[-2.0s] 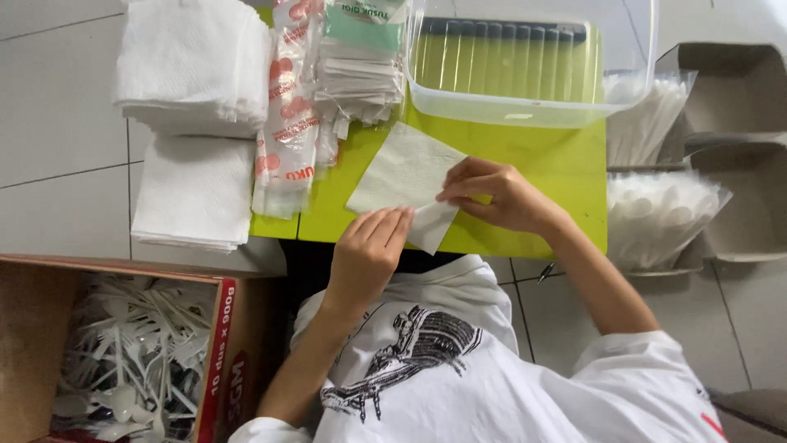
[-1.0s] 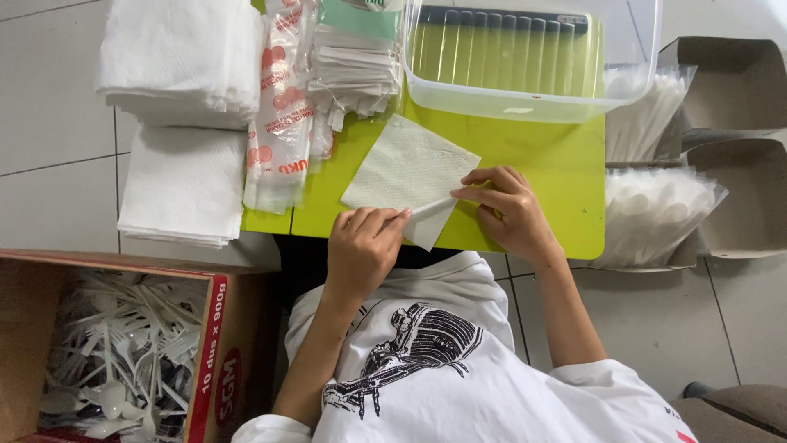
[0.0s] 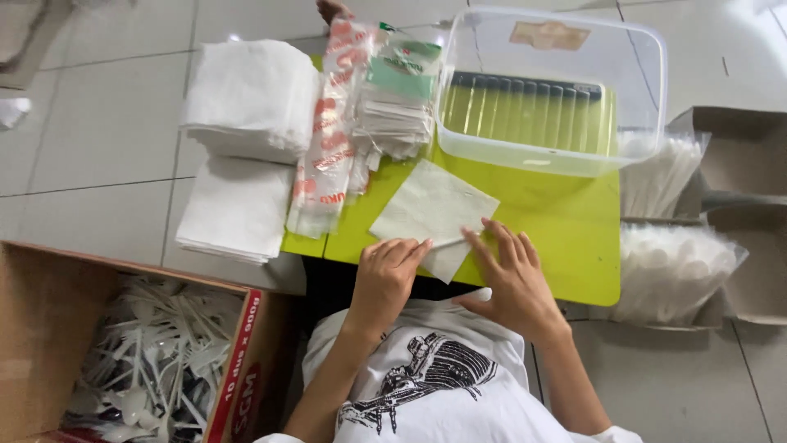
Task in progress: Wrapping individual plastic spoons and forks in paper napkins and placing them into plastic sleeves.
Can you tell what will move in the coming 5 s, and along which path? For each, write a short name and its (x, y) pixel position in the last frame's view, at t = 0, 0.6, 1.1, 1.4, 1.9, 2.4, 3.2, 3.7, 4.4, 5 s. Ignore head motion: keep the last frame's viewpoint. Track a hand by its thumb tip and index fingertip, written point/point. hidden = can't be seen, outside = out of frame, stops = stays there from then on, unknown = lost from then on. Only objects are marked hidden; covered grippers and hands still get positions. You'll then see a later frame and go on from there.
white paper napkin with plastic cutlery: (435, 219) (436, 221) (433, 222) (422, 213) (428, 214) (431, 210) (424, 220) (418, 219) (424, 224) (414, 236)
left hand: (416, 257)/(434, 243) (414, 264)/(426, 258) (409, 259)/(424, 248) (409, 259)/(420, 241) (411, 262)/(427, 249) (410, 270)/(425, 256) (378, 263)/(377, 257) (372, 259)/(376, 259) (377, 258)/(381, 249) (373, 252)/(365, 243)
right hand: (460, 305)/(464, 229) (449, 293)/(442, 260) (446, 276)/(444, 270) (438, 234)/(435, 232) (440, 250)/(439, 243) (439, 264)/(438, 244) (444, 249)/(431, 245) (440, 247)/(427, 242) (438, 251)/(435, 244) (445, 249)/(435, 242)

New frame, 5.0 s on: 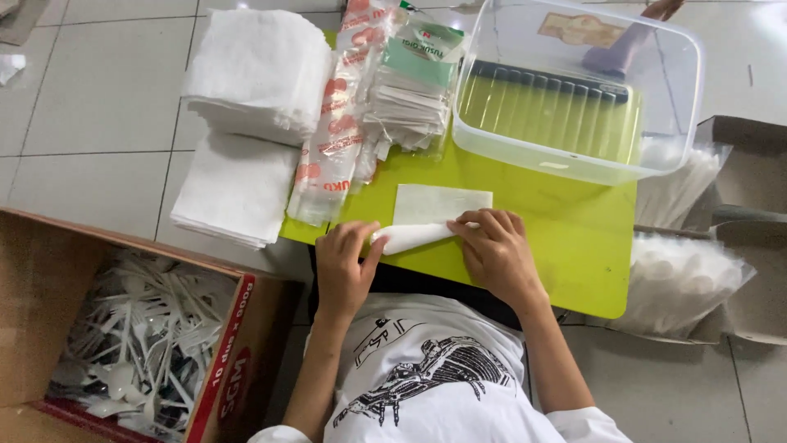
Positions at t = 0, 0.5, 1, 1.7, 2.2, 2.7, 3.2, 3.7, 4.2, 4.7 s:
white paper napkin with plastic cutlery: (430, 223) (431, 218) (429, 218) (431, 217) (426, 227) (426, 243) (424, 230) (416, 231) (407, 242) (412, 272)
left hand: (387, 237)/(380, 227) (381, 240)/(382, 234) (401, 252)/(388, 235) (382, 240)/(386, 234) (391, 256)/(386, 236) (389, 256)/(380, 246) (370, 250)/(363, 229) (363, 234)/(360, 236) (358, 241)/(345, 216) (361, 284)/(372, 273)
right hand: (461, 238)/(451, 230) (466, 228)/(457, 220) (469, 233)/(459, 218) (466, 228)/(463, 220) (463, 230)/(466, 231) (466, 226)/(470, 223) (477, 233)/(475, 224) (463, 240)/(464, 223) (458, 249)/(457, 236) (469, 262)/(465, 251)

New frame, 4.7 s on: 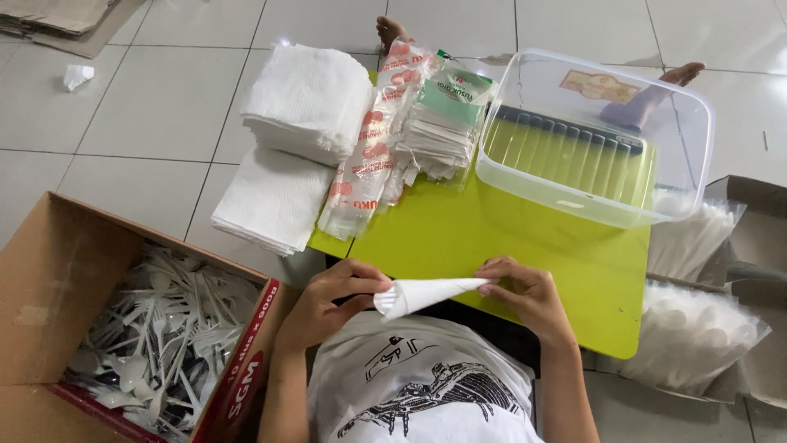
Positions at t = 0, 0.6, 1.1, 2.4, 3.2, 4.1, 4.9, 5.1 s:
white paper napkin with plastic cutlery: (425, 293) (418, 289) (412, 275) (501, 202) (496, 207) (497, 213) (486, 155) (497, 164)
clear plastic sleeve: hidden hidden hidden hidden (362, 224) (430, 309) (443, 263) (440, 268)
left hand: (377, 299)/(388, 289) (366, 284)/(368, 275) (366, 271)/(366, 262) (333, 248)/(345, 239) (398, 286)/(357, 230) (430, 270)/(438, 264) (460, 226)/(460, 216) (456, 229)/(454, 218)
right hand: (480, 290)/(476, 279) (470, 295)/(468, 281) (465, 294)/(464, 280) (457, 255)/(461, 250) (453, 259)/(458, 252) (454, 266)/(458, 256) (458, 209)/(461, 200) (467, 214)/(470, 203)

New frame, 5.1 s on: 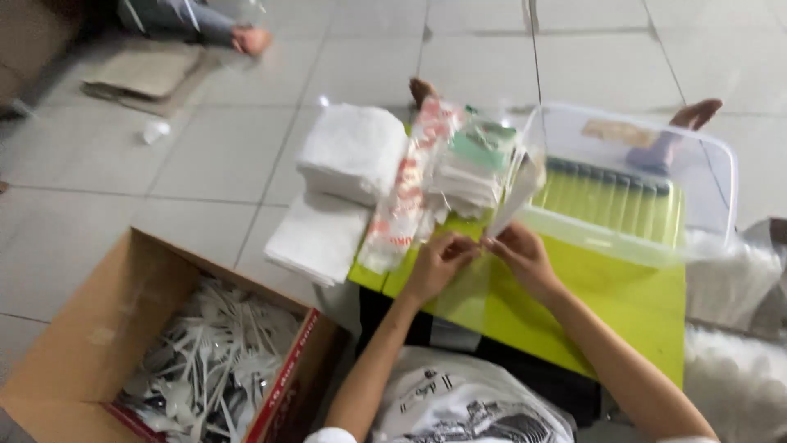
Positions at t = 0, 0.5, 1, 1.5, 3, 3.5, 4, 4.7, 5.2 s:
white paper napkin with plastic cutlery: (515, 197) (526, 196) (522, 182) (521, 189) (506, 204) (508, 208) (488, 223) (465, 246) (447, 288)
clear plastic sleeve: (462, 295) (467, 297) (459, 282) (453, 285) (457, 292) (452, 290) (450, 298) (450, 301) (453, 308)
left hand: (477, 258)/(475, 248) (477, 258)/(477, 251) (470, 249)/(457, 220) (465, 255)/(463, 248) (464, 256)/(458, 242) (458, 248)/(448, 232) (466, 263)/(460, 228) (466, 266)/(461, 228) (458, 248)/(446, 223)
right hand: (488, 244)/(490, 233) (493, 246)/(492, 233) (482, 233)/(486, 220) (479, 236)/(479, 222) (490, 232)/(490, 222) (549, 194)/(543, 184) (522, 205)/(519, 198) (497, 222)/(494, 208) (455, 269)/(450, 243)

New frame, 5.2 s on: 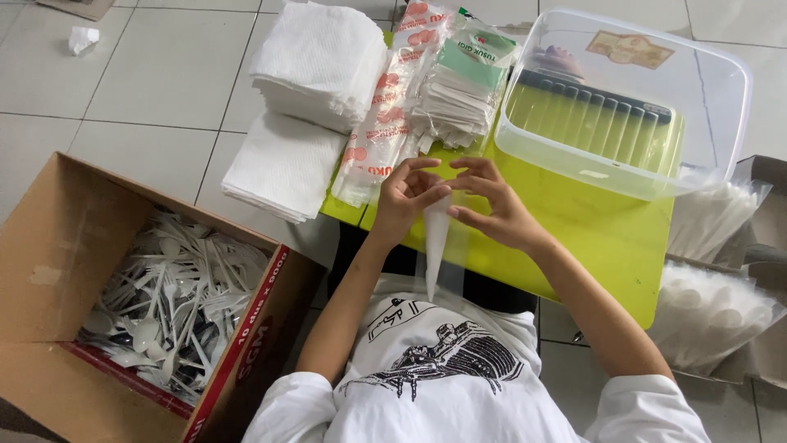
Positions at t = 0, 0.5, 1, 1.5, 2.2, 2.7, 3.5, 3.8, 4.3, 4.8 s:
white paper napkin with plastic cutlery: (435, 234) (432, 236) (414, 230) (431, 233) (467, 192) (572, 69) (578, 76) (580, 83) (588, 80) (578, 78)
clear plastic sleeve: (440, 255) (437, 246) (422, 240) (446, 243) (474, 195) (573, 73) (580, 81) (583, 87) (590, 84) (582, 81)
left hand: (449, 191)/(437, 163) (441, 186)/(434, 167) (411, 171)/(402, 168) (408, 179)/(415, 149) (393, 165)/(408, 153) (454, 203)/(455, 192) (451, 197)/(455, 188) (453, 197)/(457, 188) (450, 198)/(456, 185) (447, 195)/(452, 186)
right hand: (445, 213)/(440, 186) (433, 231)/(442, 166) (423, 239)/(434, 237) (438, 230)/(442, 225) (484, 209)/(483, 194) (592, 71)/(589, 69) (579, 96)/(584, 69) (593, 100)/(588, 75) (600, 97)/(609, 65) (598, 83)/(618, 19)

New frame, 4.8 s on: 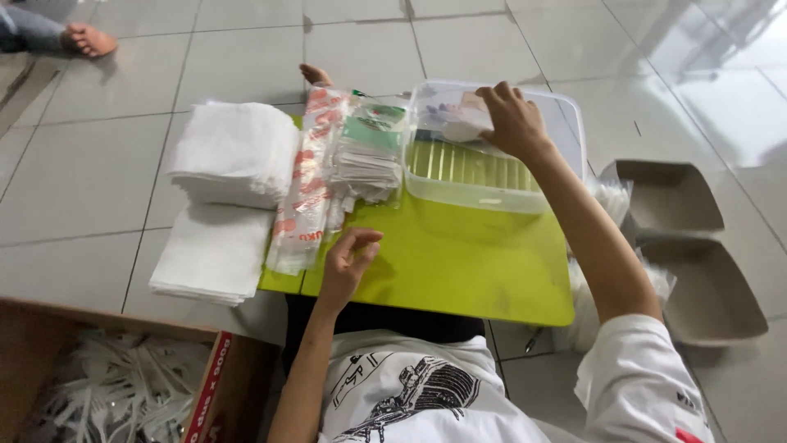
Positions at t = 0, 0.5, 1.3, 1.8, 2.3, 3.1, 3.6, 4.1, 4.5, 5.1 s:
white plastic spoon: hidden hidden hidden hidden (111, 331) (116, 341) (136, 327) (137, 326) (102, 334) (58, 303)
left hand: (376, 249)/(379, 239) (329, 270)/(332, 247) outside outside (130, 433)/(135, 411) (43, 310)/(47, 305) outside (71, 430)/(67, 422) (77, 426)/(71, 413) (71, 392)/(72, 380)
right hand: (481, 134)/(480, 87) (267, 152)/(225, 127) (40, 314)/(41, 311) (127, 331)/(127, 331) (145, 323)/(152, 323) (142, 330)/(138, 329) (155, 324)/(147, 316) (159, 331)/(170, 326) (121, 346)/(124, 345) (59, 332)/(74, 309)

